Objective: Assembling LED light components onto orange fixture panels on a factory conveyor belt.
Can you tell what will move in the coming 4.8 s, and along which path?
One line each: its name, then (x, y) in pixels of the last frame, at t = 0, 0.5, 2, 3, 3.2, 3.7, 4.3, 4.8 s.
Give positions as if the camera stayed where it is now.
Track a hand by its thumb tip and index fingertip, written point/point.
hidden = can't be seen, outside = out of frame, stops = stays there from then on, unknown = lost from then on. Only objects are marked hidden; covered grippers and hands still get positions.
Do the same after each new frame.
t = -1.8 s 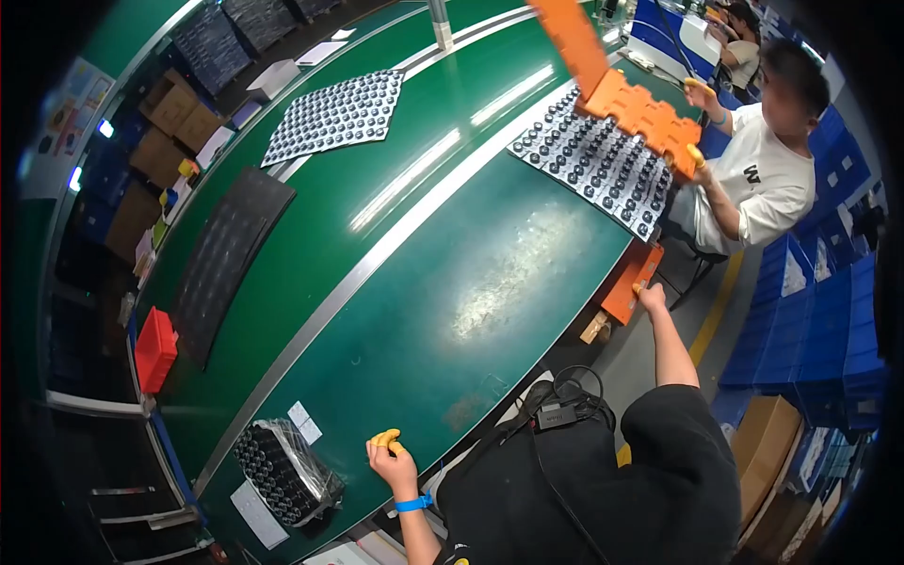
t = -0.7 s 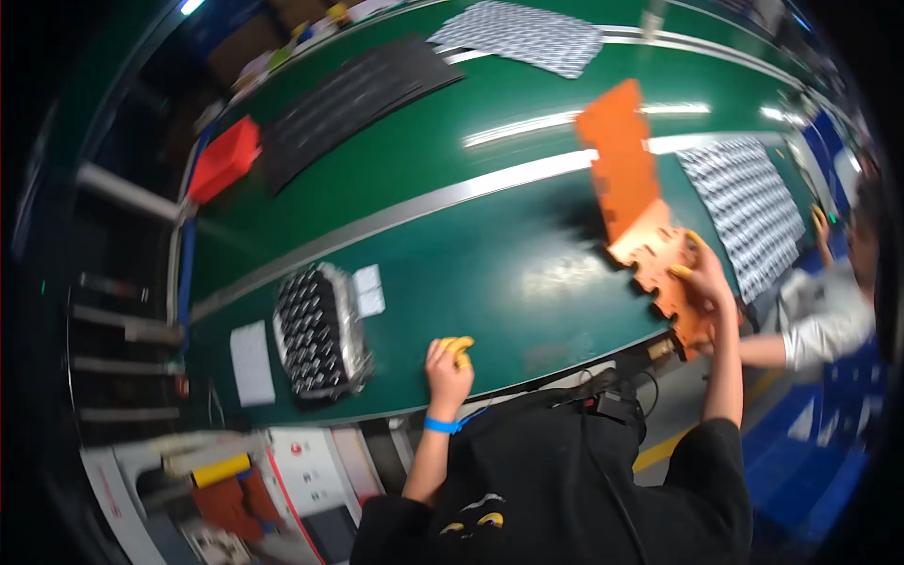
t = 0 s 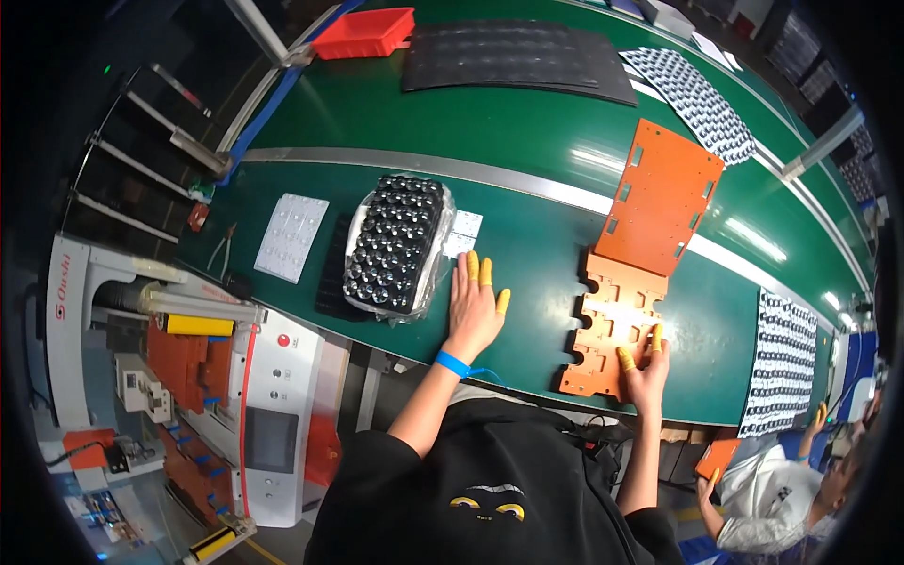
orange hinged fixture: (631, 264) (631, 251) (677, 284) stops
white LED circuit board panel: hidden hidden (521, 308) (575, 384) (561, 365) (539, 346) (531, 353) (521, 333)
left hand: (501, 290)/(483, 258) (337, 322)/(340, 316) (539, 398)/(545, 386) (516, 351)/(554, 347) (510, 341)/(544, 337) (520, 357)/(527, 348) (496, 353)/(507, 341) (503, 342)/(509, 330)
right hand: (622, 352)/(652, 328) (631, 326)/(654, 317) (578, 332)/(555, 322) (629, 374)/(596, 351) (612, 358)/(581, 346) (559, 367)/(562, 367) (563, 368)/(544, 360) (539, 366)/(536, 361)

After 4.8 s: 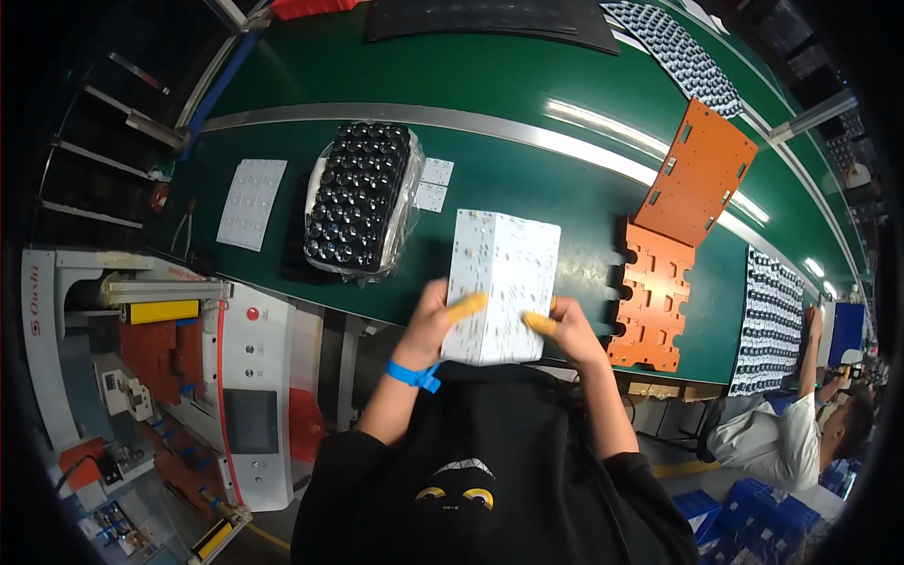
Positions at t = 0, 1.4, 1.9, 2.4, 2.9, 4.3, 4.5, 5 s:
white LED circuit board strip: hidden (527, 322) (487, 294) (487, 319) (467, 270) hidden hidden hidden
small white LED board piece: hidden hidden hidden hidden hidden (422, 275) (420, 268) (418, 237)
left hand: (481, 299)/(487, 286) (490, 363)/(494, 355) (456, 313)/(455, 317) (448, 352)/(458, 342) (445, 304)/(446, 298) (462, 321)/(448, 289) (470, 321)/(444, 281) (471, 287)/(442, 247)
right hand: (522, 323)/(518, 318) (576, 289)/(566, 303) (523, 286)/(541, 299) (518, 269)/(516, 283) (495, 242)/(505, 246) (479, 238)/(475, 212) (486, 235)/(481, 211) (494, 207)/(478, 193)

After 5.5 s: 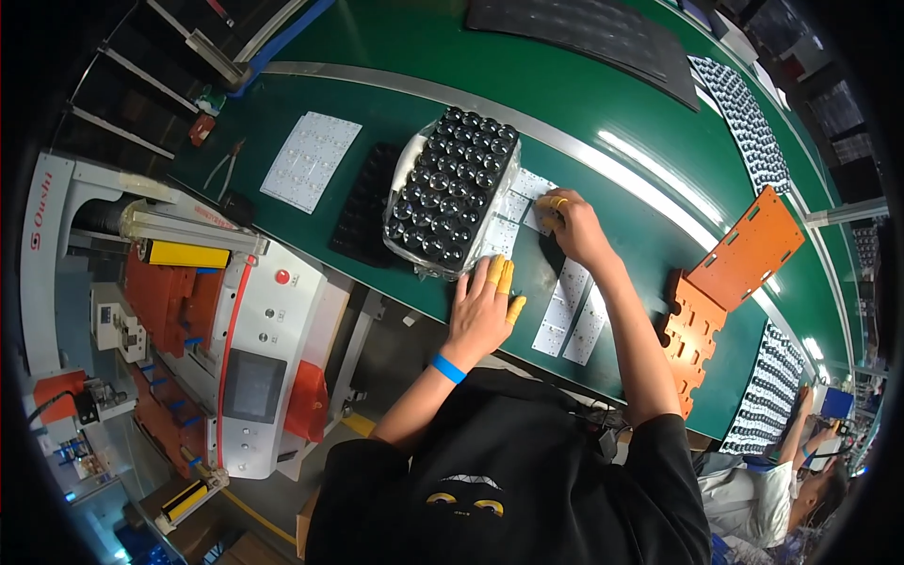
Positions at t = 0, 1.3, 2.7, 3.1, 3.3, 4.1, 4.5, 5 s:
white LED circuit board strip: (561, 308) (561, 308) (596, 386) (566, 311) (553, 321) (564, 316) (555, 276) (552, 267)
small white LED board piece: (497, 242) (502, 224) (494, 241) stops
left hand: (520, 298)/(505, 264) (527, 287)/(507, 246) (526, 390)/(530, 382) (530, 320)/(528, 313) (515, 303)/(519, 296) (527, 333)/(532, 327) (532, 308)/(536, 292) (522, 300)/(528, 280)
right hand: (553, 219)/(542, 204) (542, 217)/(540, 194) (629, 348)/(608, 345) (605, 316)/(614, 321) (566, 371)/(577, 370) (589, 290)/(588, 289) (571, 240)/(568, 235) (583, 221)/(593, 203)

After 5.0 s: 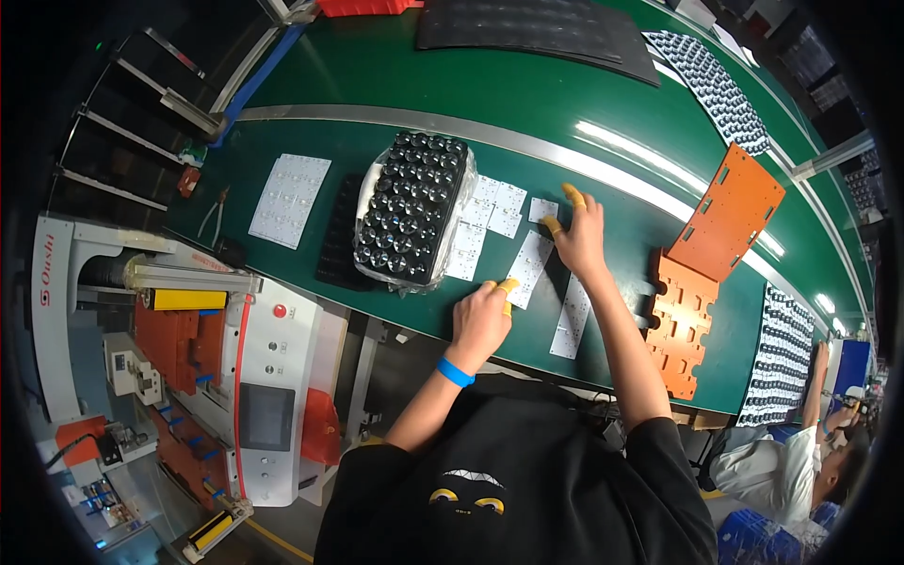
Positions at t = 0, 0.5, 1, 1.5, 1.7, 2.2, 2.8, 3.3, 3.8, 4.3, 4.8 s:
white LED circuit board strip: (527, 267) (525, 263) (524, 271) (526, 271) (525, 275) (514, 282) (515, 271) (513, 269) hidden hidden hidden
left hand: (503, 304)/(506, 283) (514, 313)/(523, 294) (516, 324)/(523, 305) (514, 325)/(523, 304) (516, 324)/(523, 304) (519, 317)/(517, 297) (512, 311)/(515, 290) (494, 304)/(503, 284) (498, 321)/(494, 296) (497, 316)/(491, 288) (504, 315)/(494, 287)
right hand: (552, 217)/(559, 197) (551, 257)/(559, 233) (537, 265)/(543, 246) (536, 259)/(545, 246) (536, 248)/(548, 236) (551, 235)/(549, 218) (533, 299)/(530, 277) (531, 303)/(524, 280) (523, 285)/(511, 266) (513, 280)/(504, 257) (552, 274)/(555, 249)

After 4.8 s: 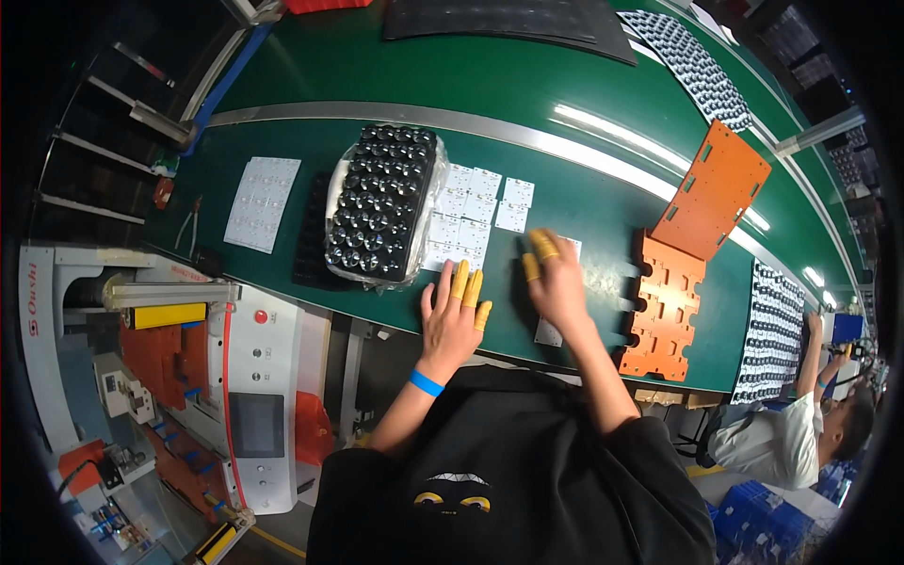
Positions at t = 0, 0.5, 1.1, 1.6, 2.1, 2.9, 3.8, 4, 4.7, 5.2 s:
white LED circuit board strip: (557, 294) (584, 310) (662, 369) (589, 449) (570, 335) (546, 249) (547, 277) hidden hidden hidden
left hand: (489, 305)/(477, 276) (541, 343)/(532, 319) (534, 346)/(538, 338) (486, 341)/(493, 335) (494, 307)/(498, 308) (513, 294)/(520, 280) (517, 316)/(508, 295) (535, 331)/(530, 295) (523, 317)/(519, 291) (527, 328)/(512, 292)
right hand: (536, 261)/(539, 235) (591, 273)/(592, 276) (615, 325)/(603, 331) (560, 410)/(566, 406) (578, 318)/(578, 313) (550, 262)/(556, 257) (549, 252)/(554, 246) (561, 236)/(570, 235) (576, 216)/(589, 206) (518, 277)/(512, 260)

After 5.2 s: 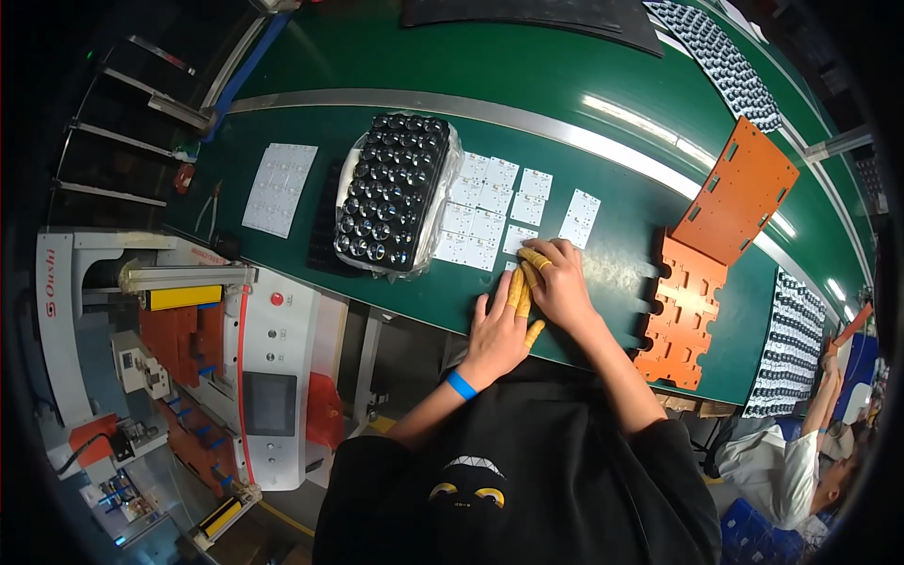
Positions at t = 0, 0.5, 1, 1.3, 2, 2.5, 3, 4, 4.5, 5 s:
small white LED board piece: (579, 219) (581, 216) (568, 233) (573, 232) (585, 229) (576, 245) (567, 261) (562, 253) (571, 205) (563, 194)
left hand: (538, 323)/(524, 285) (542, 309)/(522, 266) (539, 296)/(525, 257) (542, 292)/(529, 252) (541, 293)/(526, 253) (542, 292)/(532, 255) (562, 307)/(556, 285) (550, 327)/(544, 304) (576, 295)/(557, 254) (579, 277)/(561, 238)
right hand: (532, 271)/(526, 253) (578, 243)/(584, 217) (562, 241)/(570, 214) (539, 208)/(544, 185) (533, 215)/(530, 189) (562, 211)/(565, 184) (585, 264)/(588, 255) (571, 272)/(571, 254) (584, 230)/(578, 209) (581, 219)/(573, 199)

